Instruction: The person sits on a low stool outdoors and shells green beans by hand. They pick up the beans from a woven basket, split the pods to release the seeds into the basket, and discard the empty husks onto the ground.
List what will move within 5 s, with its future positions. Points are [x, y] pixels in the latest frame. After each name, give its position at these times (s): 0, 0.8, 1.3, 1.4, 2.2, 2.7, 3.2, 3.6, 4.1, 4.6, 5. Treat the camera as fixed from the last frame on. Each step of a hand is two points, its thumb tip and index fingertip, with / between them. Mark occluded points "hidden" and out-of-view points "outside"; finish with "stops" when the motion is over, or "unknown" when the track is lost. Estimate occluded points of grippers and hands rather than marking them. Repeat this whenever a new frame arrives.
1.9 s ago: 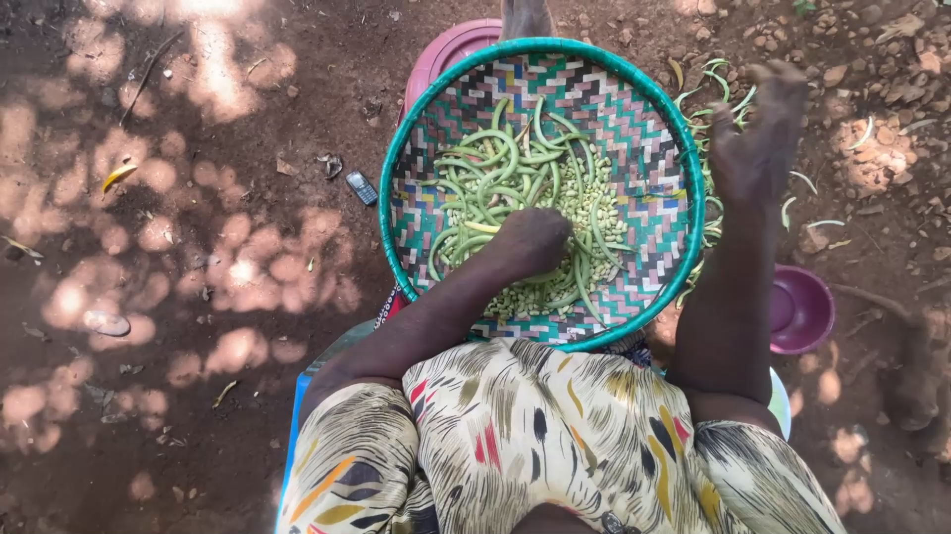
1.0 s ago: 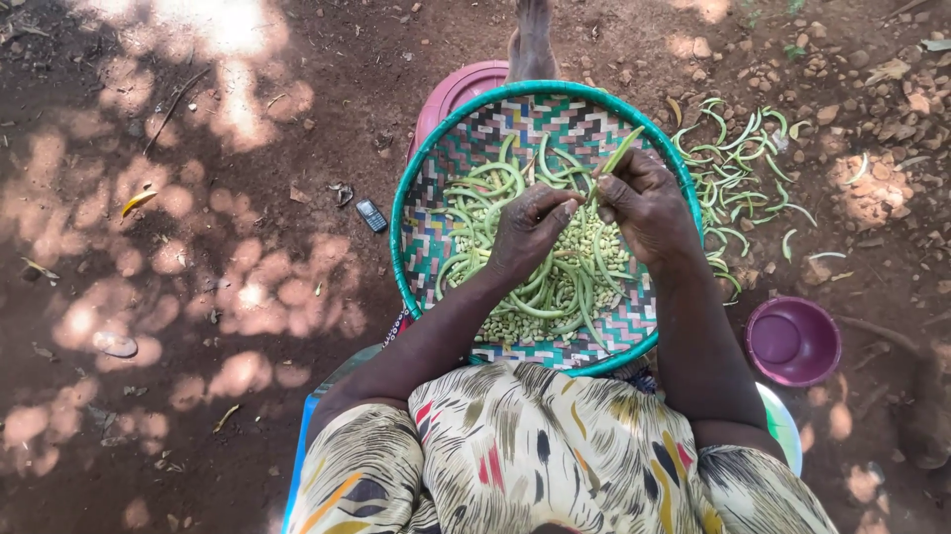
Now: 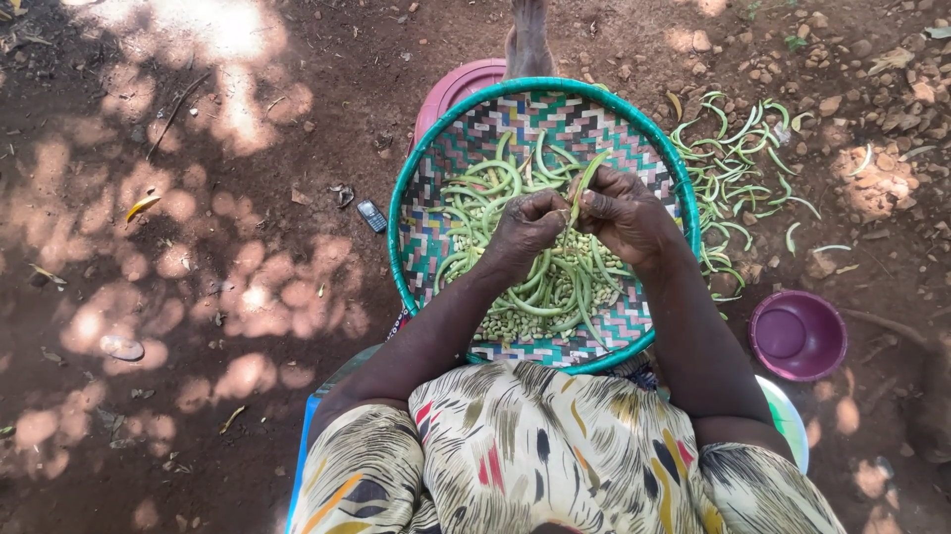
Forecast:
light green bean pod: [582, 182] [584, 180] [576, 177] [575, 176] [569, 173] [557, 178] [544, 186] [559, 181] stops
left hand: [569, 214]/[571, 217] [572, 206]/[570, 203] [554, 201]/[556, 206] [552, 200]/[553, 205] [560, 189]/[552, 197] [550, 181]/[550, 181] [536, 186]/[542, 193] [555, 186]/[558, 194] [556, 200]/[558, 203] [545, 199]/[558, 196] [538, 200]/[559, 203]
right hand: [578, 193]/[572, 192] [578, 189]/[574, 186] [564, 192]/[557, 188] [559, 192]/[556, 188] [562, 190]/[560, 193] [553, 195]/[551, 204] [533, 212]/[545, 217] [561, 180]/[562, 180] [559, 187]/[557, 186] [580, 172]/[576, 170] [580, 171]/[576, 173]

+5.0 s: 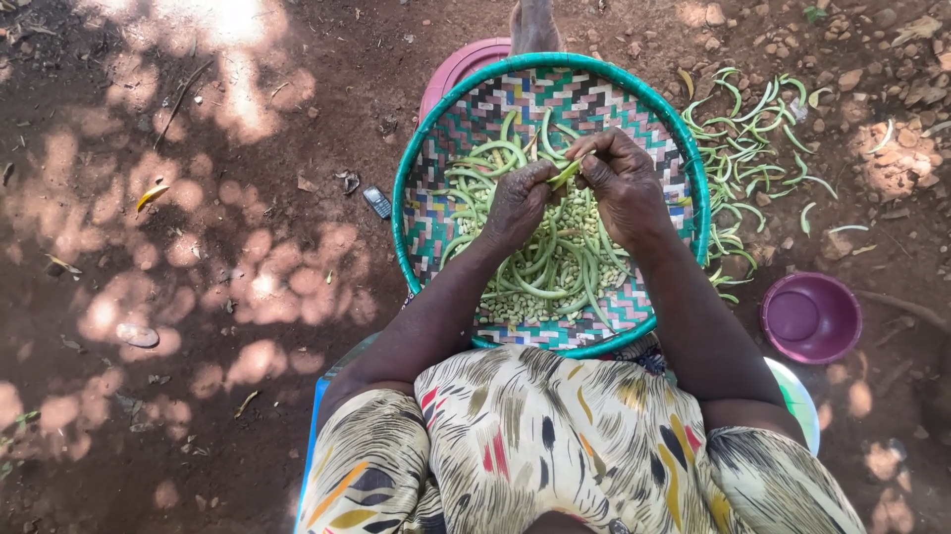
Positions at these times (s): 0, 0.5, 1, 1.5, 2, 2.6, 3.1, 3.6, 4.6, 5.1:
light green bean pod: [566, 172] [616, 165] hidden hidden hidden hidden hidden hidden hidden hidden
curved green bean pod: hidden hidden hidden hidden [609, 157] [597, 150] [592, 152] [600, 150] [584, 154] [584, 151]
left hand: [543, 185]/[564, 188] [538, 189]/[561, 187] [534, 173]/[551, 170] [555, 175]/[563, 181] [580, 186]/[587, 190] [571, 187]/[581, 184] [571, 196]/[570, 205] [577, 187]/[582, 185] [561, 181]/[556, 195] [551, 176]/[559, 184]
right hand: [585, 154]/[581, 157] [630, 124]/[627, 130] [591, 184]/[590, 185] [581, 212]/[582, 191] [615, 134]/[619, 120] [585, 153]/[577, 153] [579, 163]/[570, 167] [594, 150]/[588, 152] [558, 177]/[561, 170] [568, 166]/[568, 160]

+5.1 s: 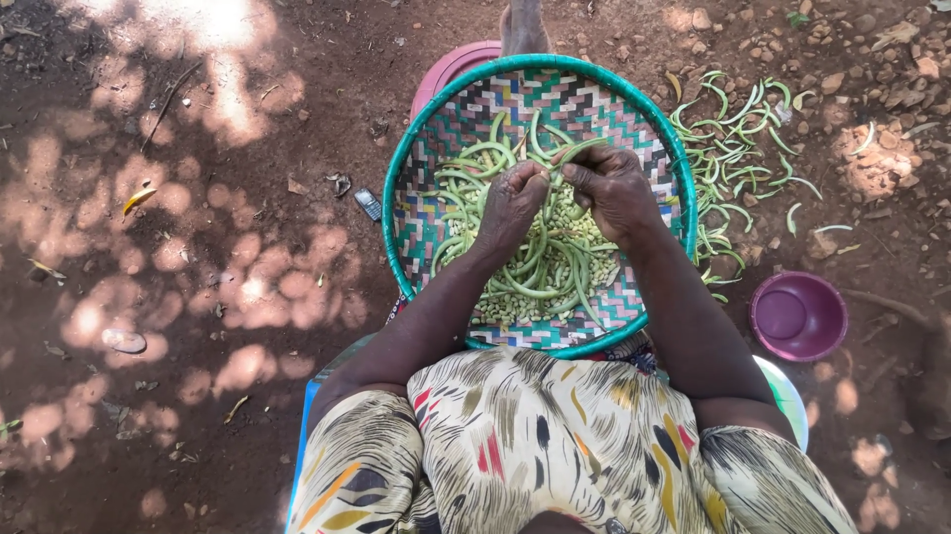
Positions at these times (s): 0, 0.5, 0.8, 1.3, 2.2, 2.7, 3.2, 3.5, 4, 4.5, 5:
curved green bean pod: [575, 151] [569, 161] [572, 157] [577, 159] [561, 162] [663, 113] hidden hidden hidden hidden hidden
left hand: [543, 176]/[551, 185] [558, 175]/[562, 168] [546, 183]/[562, 168] [555, 184]/[560, 181] [542, 168]/[548, 185] [531, 165]/[533, 172] [537, 207]/[527, 186] [529, 218]/[517, 199] [527, 213]/[513, 195] [548, 175]/[541, 170] [547, 171]/[552, 168]
right hand: [559, 166]/[560, 161] [565, 159]/[550, 161] [571, 153]/[568, 152] [568, 158]/[571, 158] [558, 169]/[555, 160] [656, 117]/[661, 112] [631, 139]/[618, 132] [566, 180]/[569, 169] [556, 211]/[548, 197] [574, 182]/[567, 184] [543, 190]/[556, 189]

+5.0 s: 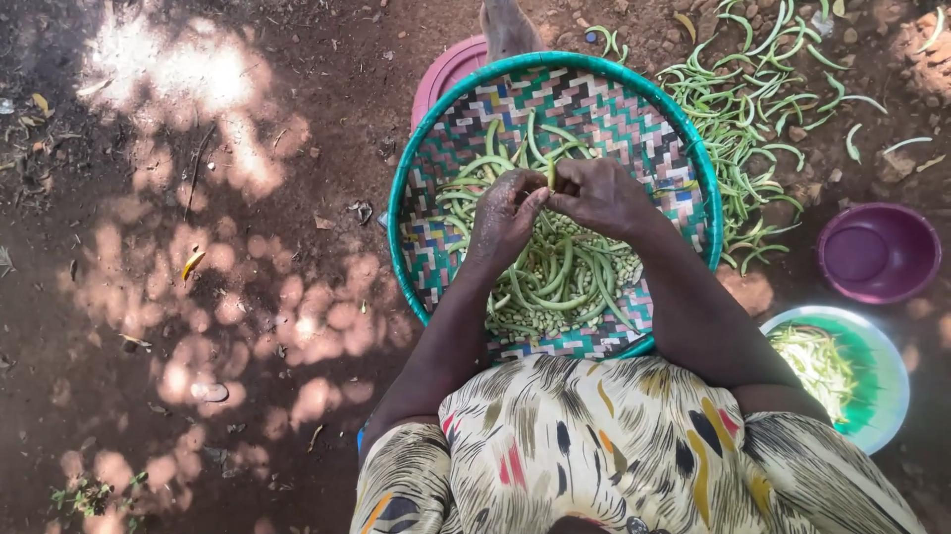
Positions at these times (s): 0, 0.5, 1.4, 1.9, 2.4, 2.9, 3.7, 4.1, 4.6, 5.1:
short green bean pod: [551, 177] [542, 180] [549, 199] [540, 174] [534, 180] [537, 175] [539, 184] [556, 175] [579, 163] [567, 166]
yellow bean pod: hidden hidden hidden hidden hidden hidden hidden hidden [543, 182] [565, 145]
left hand: [543, 186]/[547, 181] [536, 186]/[540, 194] [547, 197]/[546, 199] [538, 189]/[535, 195] [539, 187]/[536, 195] [530, 190]/[544, 178] [502, 168]/[520, 180] [479, 161]/[507, 178] [529, 192]/[532, 176] [545, 193]/[549, 195]
right hand: [544, 202]/[558, 197] [552, 184]/[547, 177] [550, 177]/[550, 181] [534, 184]/[536, 177] [541, 180]/[539, 173] [543, 168]/[534, 167] [524, 184]/[555, 184] [531, 232]/[524, 230] [557, 171]/[559, 169] [541, 169]/[543, 169]

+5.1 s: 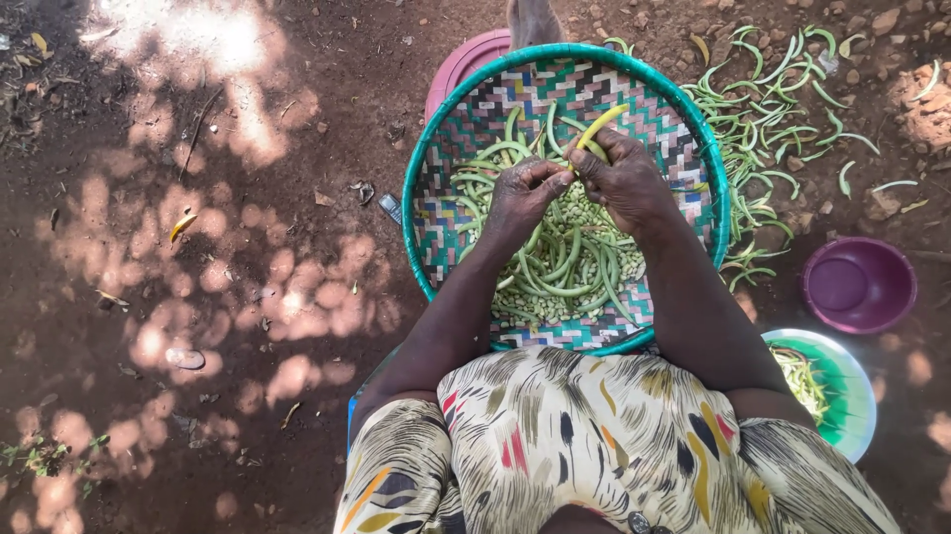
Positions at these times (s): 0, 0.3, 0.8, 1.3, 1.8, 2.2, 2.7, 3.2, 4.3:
short green bean pod: [596, 150] [597, 148] [594, 150] [587, 156] [591, 152] [593, 153] [581, 151] [570, 173] [595, 160]
yellow bean pod: [596, 129] [591, 132] [585, 142] [588, 134] [582, 130] [584, 131] [565, 131] [526, 147] [540, 149]
left hand: [570, 175]/[573, 178] [571, 179]/[577, 186] [568, 182]/[564, 195] [555, 176]/[557, 180] [562, 164]/[564, 168] [555, 155]/[556, 176] [535, 180]/[555, 168] [540, 148]/[544, 161] [544, 159]/[556, 157]
right hand: [570, 150]/[570, 151] [571, 149]/[570, 154] [574, 157]/[570, 162] [560, 162]/[558, 160] [563, 159]/[563, 148] [560, 164]/[556, 157] [563, 150]/[555, 153] [543, 173]/[545, 171] [564, 144]/[559, 170]

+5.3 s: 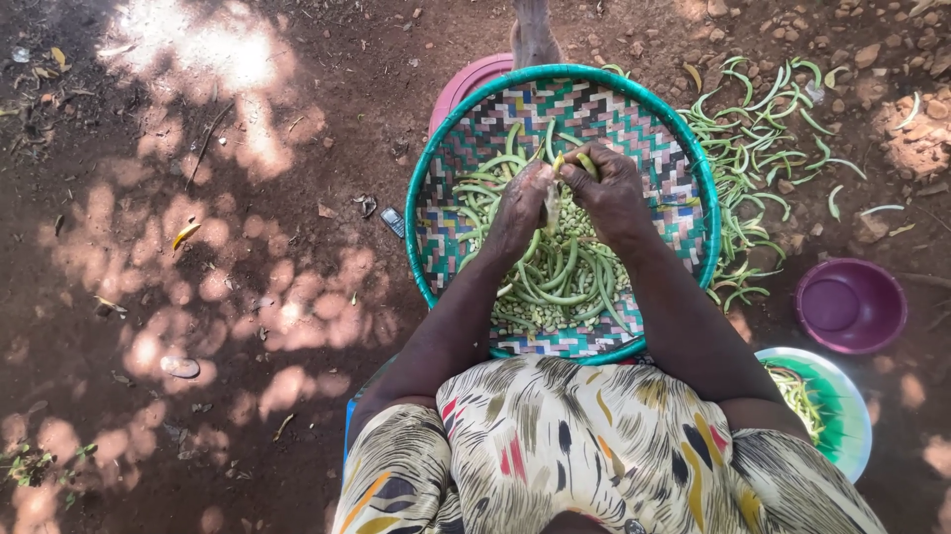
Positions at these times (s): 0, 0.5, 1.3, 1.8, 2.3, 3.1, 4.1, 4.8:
short green bean pod: [587, 163] [573, 168] [630, 138] [591, 163] [614, 143] hidden hidden hidden
yellow bean pod: [553, 190] [548, 196] [584, 165] [565, 171] [574, 168] [620, 141] hidden hidden
left hand: [547, 172]/[557, 190] [545, 168]/[558, 184] [552, 202]/[560, 205] [559, 174]/[567, 177] [552, 200]/[565, 195] [570, 183]/[569, 190] [560, 177]/[567, 190] [561, 186]/[568, 194]
right hand: [561, 160]/[559, 163] [563, 168]/[553, 168] [615, 131]/[614, 136] [566, 160]/[569, 164] [598, 141]/[597, 147] [682, 111]/[682, 113] [576, 170]/[569, 166] [567, 164]/[567, 161]

